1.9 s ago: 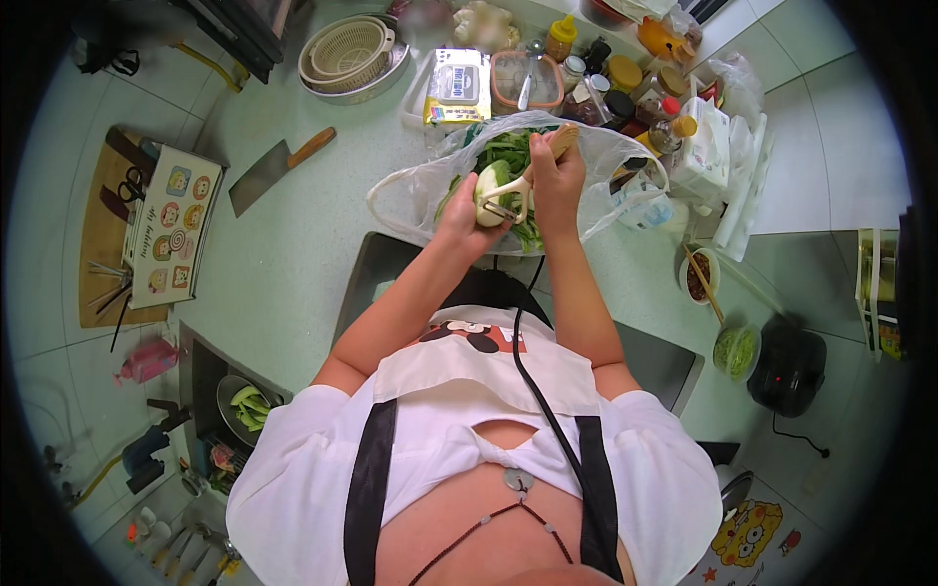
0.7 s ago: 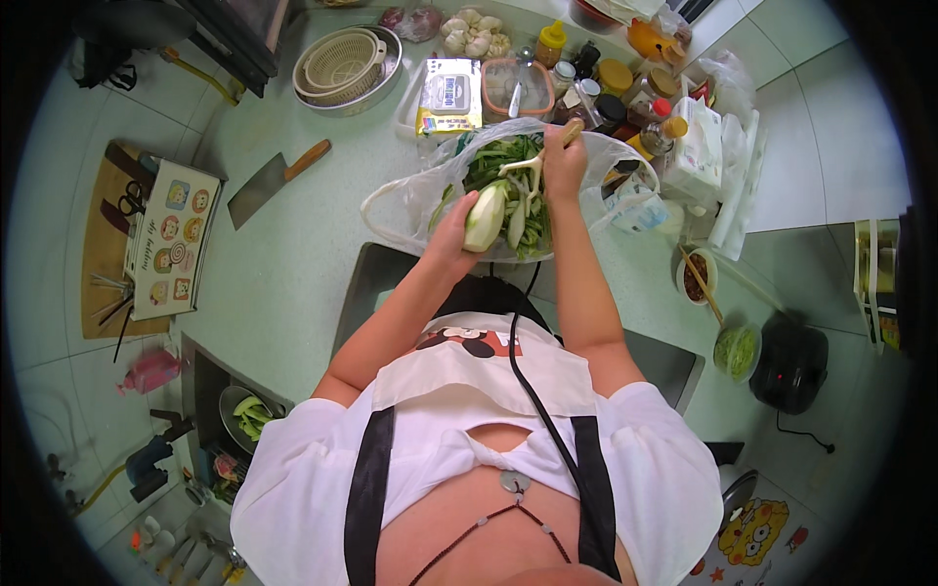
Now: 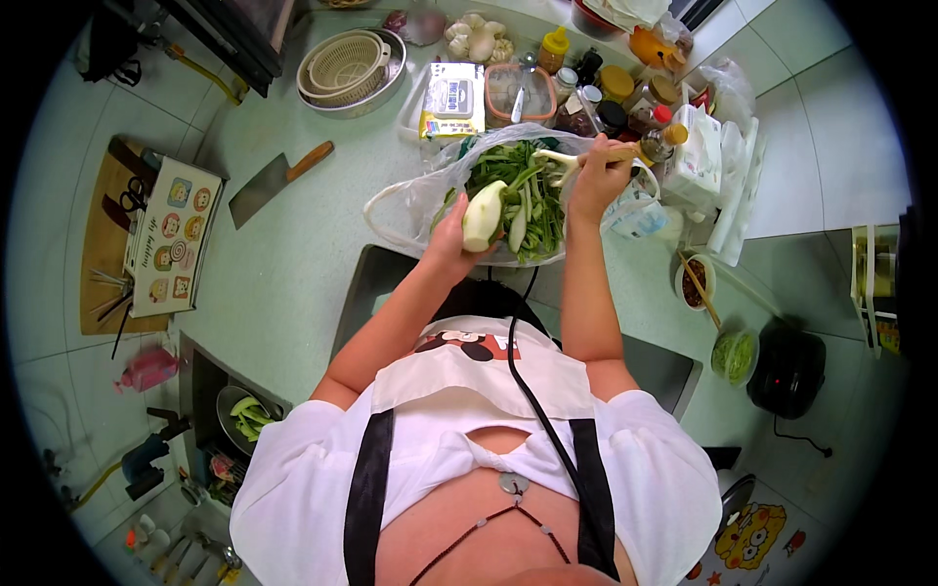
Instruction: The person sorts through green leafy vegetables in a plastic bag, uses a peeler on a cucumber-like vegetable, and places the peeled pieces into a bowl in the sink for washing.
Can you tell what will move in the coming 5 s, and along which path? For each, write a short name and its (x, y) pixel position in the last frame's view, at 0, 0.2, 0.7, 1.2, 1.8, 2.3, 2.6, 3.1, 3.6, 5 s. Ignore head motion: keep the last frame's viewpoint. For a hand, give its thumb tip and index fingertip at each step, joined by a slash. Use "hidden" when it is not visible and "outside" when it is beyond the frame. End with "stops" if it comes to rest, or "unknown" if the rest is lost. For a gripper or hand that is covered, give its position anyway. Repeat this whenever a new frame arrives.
wooden-handled peeler: (583, 160) (579, 164) (530, 185) (527, 181) (551, 156) (535, 164) (560, 162) (533, 182) (530, 174) (546, 183)
left hand: (464, 194)/(487, 200) (464, 191)/(496, 194) (469, 183)/(500, 186) (472, 183)/(496, 190) (472, 188)/(487, 197) (477, 187)/(486, 196) (467, 190)/(485, 197) (470, 180)/(497, 185) (477, 182)/(495, 189) (470, 179)/(492, 181)
right hand: (591, 134)/(592, 151) (579, 142)/(585, 154) (543, 149)/(545, 158) (534, 144)/(535, 153) (558, 128)/(559, 135) (543, 131)/(541, 139) (572, 134)/(572, 141) (543, 146)/(545, 156) (538, 137)/(540, 144) (552, 149)/(556, 159)

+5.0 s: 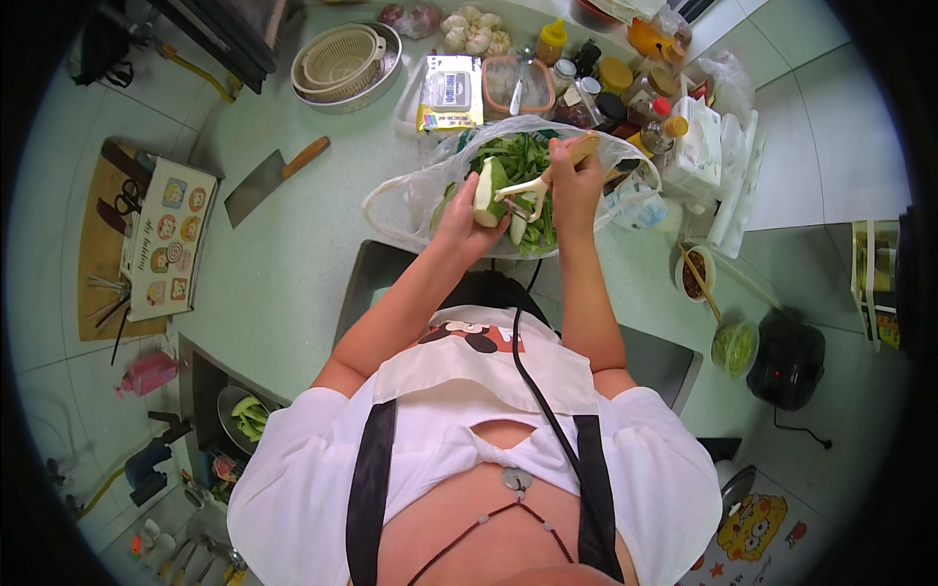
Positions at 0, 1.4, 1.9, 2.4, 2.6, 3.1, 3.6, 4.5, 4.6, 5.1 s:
peeled pale green gourd: (490, 192) (498, 201) (501, 205) (491, 200) (496, 194) (499, 184) (502, 183) stops
wooden-handled peeler: (548, 177) (551, 141) (542, 162) (578, 152) (574, 166) (573, 163) (552, 178) (547, 182) (547, 183) (540, 173)
left hand: (470, 173)/(493, 175) (482, 178)/(499, 187) (487, 181)/(503, 190) (476, 180)/(496, 187) (480, 179)/(500, 182) (487, 172)/(500, 178) (493, 182)/(503, 180) stops
right hand: (555, 143)/(559, 152) (558, 115)/(558, 124) (549, 127)/(550, 134) (590, 126)/(589, 136) (584, 137)/(588, 146) (586, 142)/(587, 147) (562, 143)/(564, 153) (557, 145)/(557, 154) (560, 146)/(559, 154) (550, 135)/(549, 142)

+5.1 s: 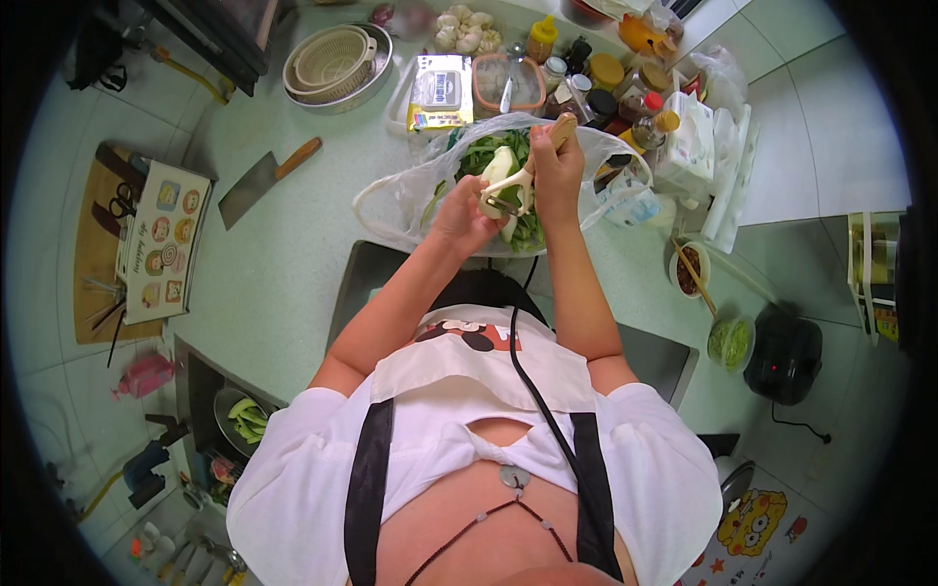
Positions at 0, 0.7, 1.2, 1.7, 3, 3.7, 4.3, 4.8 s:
peeled pale green gourd: (498, 177) (488, 180) (491, 185) (496, 191) (499, 189) (495, 196) stops
wooden-handled peeler: (529, 170) (534, 166) (540, 172) (564, 158) (541, 159) (531, 164) (561, 150) (550, 178)
left hand: (485, 182)/(499, 173) (479, 183)/(494, 173) (482, 189)/(496, 178) (481, 195)/(500, 182) (485, 191)/(500, 181) (481, 199)/(497, 184) (479, 208)/(499, 187) (478, 179)/(503, 182)
right hand: (539, 131)/(538, 138) (545, 129)/(545, 137) (552, 136)/(550, 143) (573, 129)/(573, 140) (550, 122)/(550, 128) (539, 126)/(538, 134) (571, 122)/(574, 132) (561, 141)/(564, 152)

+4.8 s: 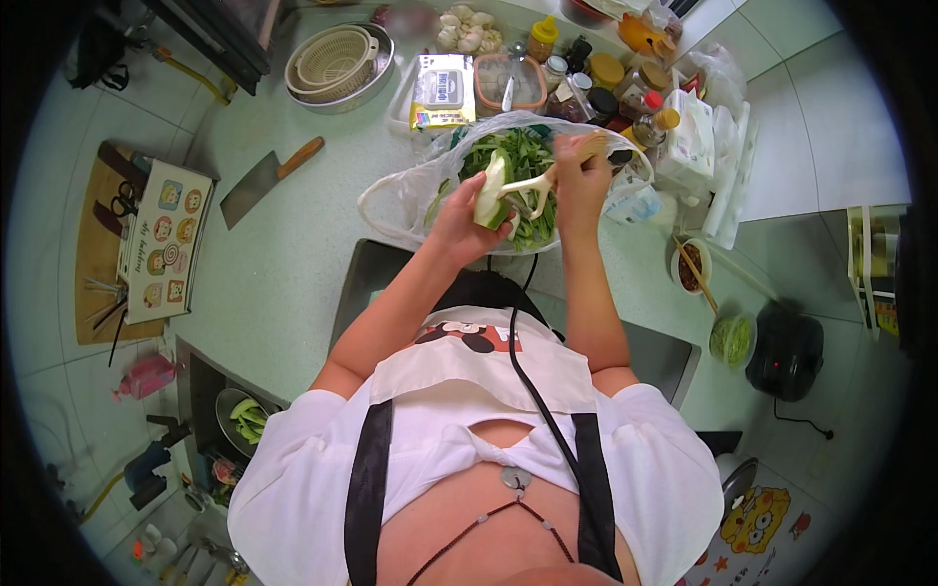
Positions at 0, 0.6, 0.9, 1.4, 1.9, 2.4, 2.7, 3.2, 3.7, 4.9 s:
peeled pale green gourd: (494, 190) (496, 203) (493, 207) (497, 209) (497, 210) (494, 207) (492, 200) (489, 194) (489, 195) (490, 187)
wooden-handled peeler: (553, 174) (556, 155) (572, 149) (567, 150) (553, 150) (556, 155) (573, 163) (528, 178) (523, 175) (541, 175)
left hand: (481, 176)/(506, 180) (490, 188)/(508, 192) (487, 194)/(505, 202) (490, 195)/(503, 204) (497, 199)/(502, 203) (491, 192)/(499, 198) (486, 180)/(497, 189) (472, 171)/(499, 180) (472, 172)/(492, 179) (472, 167)/(496, 171)
right hand: (563, 138)/(566, 148) (566, 123)/(566, 132) (581, 121)/(582, 130) (576, 125)/(577, 133) (556, 120)/(560, 129) (568, 124)/(566, 133) (578, 134)/(583, 147) (534, 144)/(542, 154) (529, 138)/(534, 148) (547, 141)/(552, 150)

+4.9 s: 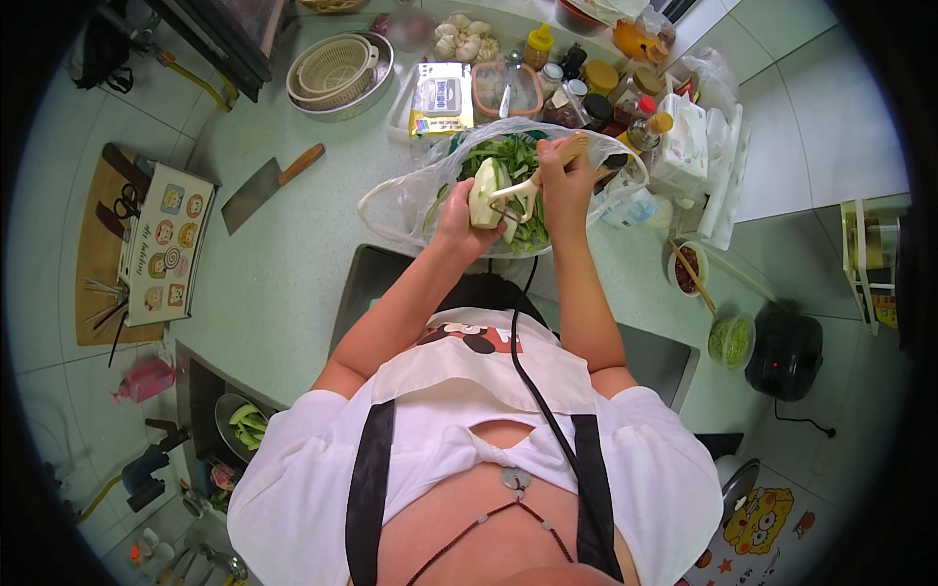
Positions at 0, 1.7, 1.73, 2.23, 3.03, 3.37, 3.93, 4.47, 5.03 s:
peeled pale green gourd: (488, 192) (487, 212) (487, 212) (449, 223) (420, 233) (428, 231) (417, 146) (371, 169) (246, 253)
wooden-handled peeler: (538, 179) (551, 164) (548, 164) (572, 167) (560, 218) (559, 213) (593, 159) (578, 154) (452, 138)
plastic bag of greens and peels: (506, 183) (506, 183) (506, 183) (506, 183) (503, 192) (504, 190) (499, 174) (481, 174) (355, 189)
left hand: (470, 173)/(494, 177) (477, 189)/(508, 200) (477, 190)/(509, 201) (428, 205)/(469, 209) (422, 221)/(430, 221) (430, 212)/(438, 222) (402, 128)/(422, 132) (340, 156)/(382, 138) (207, 271)/(239, 218)
right hand: (543, 146)/(548, 154) (565, 130)/(564, 141) (561, 130)/(559, 140) (576, 139)/(579, 150) (566, 201)/(570, 205) (565, 192)/(568, 201) (601, 136)/(598, 147) (603, 133)/(593, 137) (482, 89)/(471, 98)

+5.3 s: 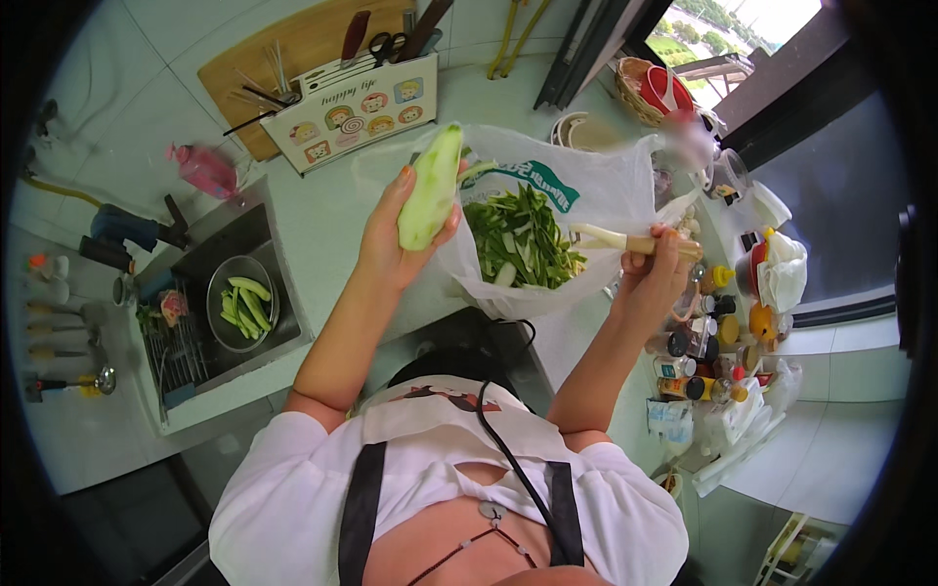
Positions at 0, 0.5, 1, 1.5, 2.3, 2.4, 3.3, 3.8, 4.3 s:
peeled pale green gourd: (431, 188) (454, 107) (481, 101) (439, 175) (363, 250) (341, 272) (233, 283) stops
wooden-handled peeler: (630, 243) (564, 117) (545, 117) (548, 166) (448, 173) (423, 185) (338, 250) (500, 226) (502, 193)
plastic bag of greens and peels: (535, 224) (502, 164) (508, 111) (498, 117) stops
left hand: (404, 168)/(451, 154) (438, 78)/(464, 86) (483, 78)/(486, 92) (428, 146)/(446, 154) (331, 233)/(359, 229) (311, 259)/(337, 252) (246, 317)/(248, 308) (335, 241)/(339, 232) (462, 135)/(449, 137)
right hand: (675, 232)/(661, 228) (610, 96)/(594, 97) (569, 105)/(561, 107) (571, 165)/(563, 161) (473, 159)/(464, 159) (444, 165)/(435, 170) (352, 241)/(348, 243) (524, 226)/(520, 228) (521, 167)/(523, 163)

